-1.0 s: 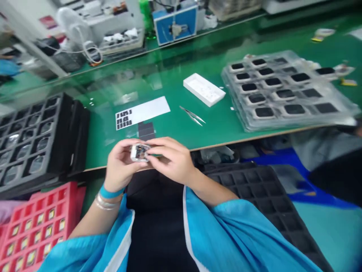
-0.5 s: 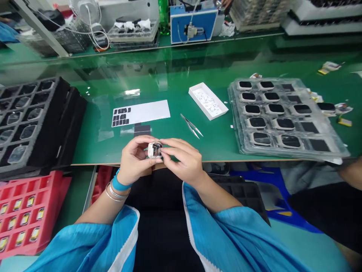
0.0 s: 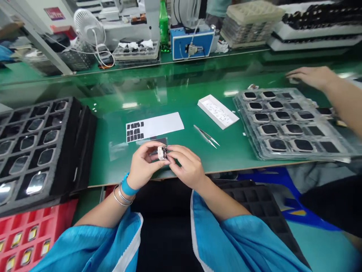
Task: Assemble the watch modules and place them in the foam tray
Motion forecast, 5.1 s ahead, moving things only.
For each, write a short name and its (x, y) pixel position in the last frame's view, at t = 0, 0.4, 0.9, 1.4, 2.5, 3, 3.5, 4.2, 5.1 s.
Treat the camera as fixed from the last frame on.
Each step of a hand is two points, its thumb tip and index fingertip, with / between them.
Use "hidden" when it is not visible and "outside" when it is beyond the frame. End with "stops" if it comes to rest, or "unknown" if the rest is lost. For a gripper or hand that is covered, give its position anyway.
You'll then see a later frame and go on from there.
silver watch module with yellow battery: (162, 153) (130, 123) (142, 131) (140, 130) (145, 137) (133, 130) (133, 131) (139, 135) (143, 135)
left hand: (171, 164)/(162, 147) (128, 129)/(129, 115) (139, 137)/(137, 124) (139, 134)/(138, 124) (146, 132)/(147, 129) (131, 127)/(131, 125) (133, 127)/(133, 125) (141, 131)/(142, 129) (143, 134)/(145, 128)
right hand: (170, 159)/(163, 159) (204, 105)/(202, 106) (146, 130)/(147, 130) (142, 132)/(146, 128) (143, 127)/(141, 123) (146, 137)/(144, 137) (141, 130)/(142, 132) (137, 133)/(144, 128) (142, 125)/(144, 126)

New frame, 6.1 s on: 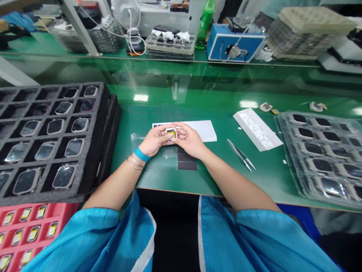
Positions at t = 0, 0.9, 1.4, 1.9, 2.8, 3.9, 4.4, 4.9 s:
silver watch module with yellow battery: (171, 134) (28, 88) (40, 92) (49, 95) stops
silver watch module with yellow battery: (266, 107) (266, 107) (256, 103) (253, 101) (181, 127) (183, 126) (180, 129) (182, 133)
left hand: (175, 135)/(175, 127) (53, 98)/(31, 82) unknown
right hand: (170, 139)/(170, 124) (171, 137)/(168, 131) (236, 99)/(231, 96) (247, 100)/(257, 98) (184, 129)/(184, 127) (224, 116)/(219, 118) (185, 136)/(184, 122) (191, 134)/(188, 129)

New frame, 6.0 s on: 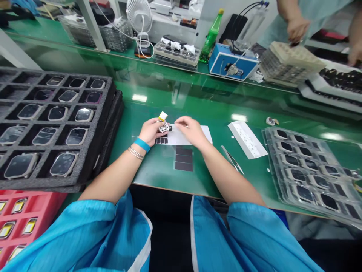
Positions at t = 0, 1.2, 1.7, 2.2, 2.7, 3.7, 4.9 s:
silver watch module with yellow battery: (163, 126) (177, 133) (178, 134) (181, 134) (183, 135) (167, 130) hidden
small black adhesive pad: (170, 128) (176, 134) (175, 135) hidden hidden hidden hidden
left hand: (168, 124)/(166, 122) (175, 131)/(174, 127) (177, 134)/(178, 130) (178, 134)/(176, 131) (176, 137)/(177, 131) (177, 132)/(174, 123) unknown
right hand: (175, 126)/(173, 125) (176, 135)/(179, 136) (175, 136)/(180, 134) (177, 131)/(180, 124) (176, 132)/(174, 135) (172, 137)/(174, 123) (186, 131)/(184, 120)

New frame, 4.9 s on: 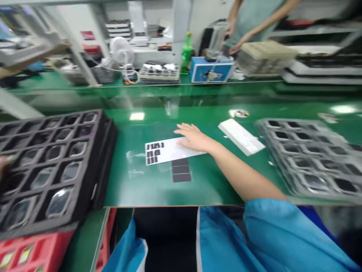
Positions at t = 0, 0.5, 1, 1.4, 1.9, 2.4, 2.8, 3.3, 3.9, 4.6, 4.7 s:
silver watch module with yellow battery: (240, 114) (240, 111) (214, 108) (165, 149) (169, 145) (168, 141) (171, 143) (173, 145) (161, 140) (178, 153) (177, 153)
right hand: (178, 142)/(174, 132) (229, 109)/(233, 112) (212, 116)/(211, 101) (173, 152)/(168, 143) (174, 148)/(172, 150) (211, 128)/(208, 130) (188, 137)/(187, 137) (178, 147)/(177, 152) (178, 151)/(177, 147) (177, 145)/(175, 144) (177, 145)/(175, 144)

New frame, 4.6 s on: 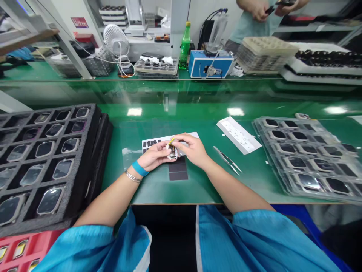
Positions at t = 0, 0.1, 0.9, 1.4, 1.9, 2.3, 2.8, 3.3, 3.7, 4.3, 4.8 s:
silver watch module with yellow battery: (173, 152) (172, 152) (162, 147) (148, 138) (150, 139) (160, 145) (163, 148) (162, 147) (167, 147) (162, 144) (164, 142)
left hand: (173, 151)/(176, 142) (173, 151)/(176, 143) (164, 141)/(164, 139) (150, 134)/(149, 133) (151, 135)/(150, 134) (163, 140)/(162, 139) (166, 144)/(165, 143) (166, 143)/(165, 143) (168, 148)/(170, 142) (161, 141)/(166, 137) (170, 145)/(170, 137)
right hand: (173, 142)/(170, 141) (173, 142)/(170, 140) (166, 134)/(164, 130) (162, 141)/(160, 143) (161, 139)/(162, 142) (166, 146)/(170, 146) (163, 148)/(168, 145) (166, 146)/(166, 142) (169, 138)/(170, 139) (165, 145)/(162, 147) (164, 149)/(162, 135)

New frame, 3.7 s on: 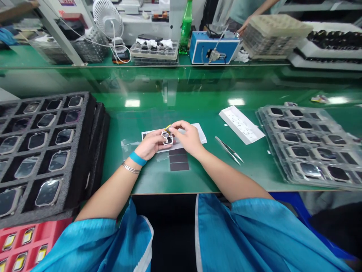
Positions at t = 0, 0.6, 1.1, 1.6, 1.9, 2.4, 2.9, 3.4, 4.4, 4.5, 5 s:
silver watch module with yellow battery: (167, 138) (163, 135) (165, 133) (137, 118) (113, 155) (149, 133) (153, 118) (152, 119) (153, 123) stops
left hand: (169, 139)/(171, 133) (162, 132)/(167, 127) (171, 135)/(170, 128) (145, 123)/(139, 110) (114, 157)/(101, 142) (156, 137)/(148, 123) (155, 123)/(152, 112) (153, 123)/(151, 111) (154, 127)/(149, 108) stops
right hand: (170, 129)/(170, 129) (166, 136)/(162, 138) (165, 140)/(162, 125) (168, 135)/(167, 125) (168, 136)/(166, 129) (169, 134)/(165, 130) (172, 132)/(167, 128) (173, 132)/(169, 129) (177, 130)/(174, 129) stops

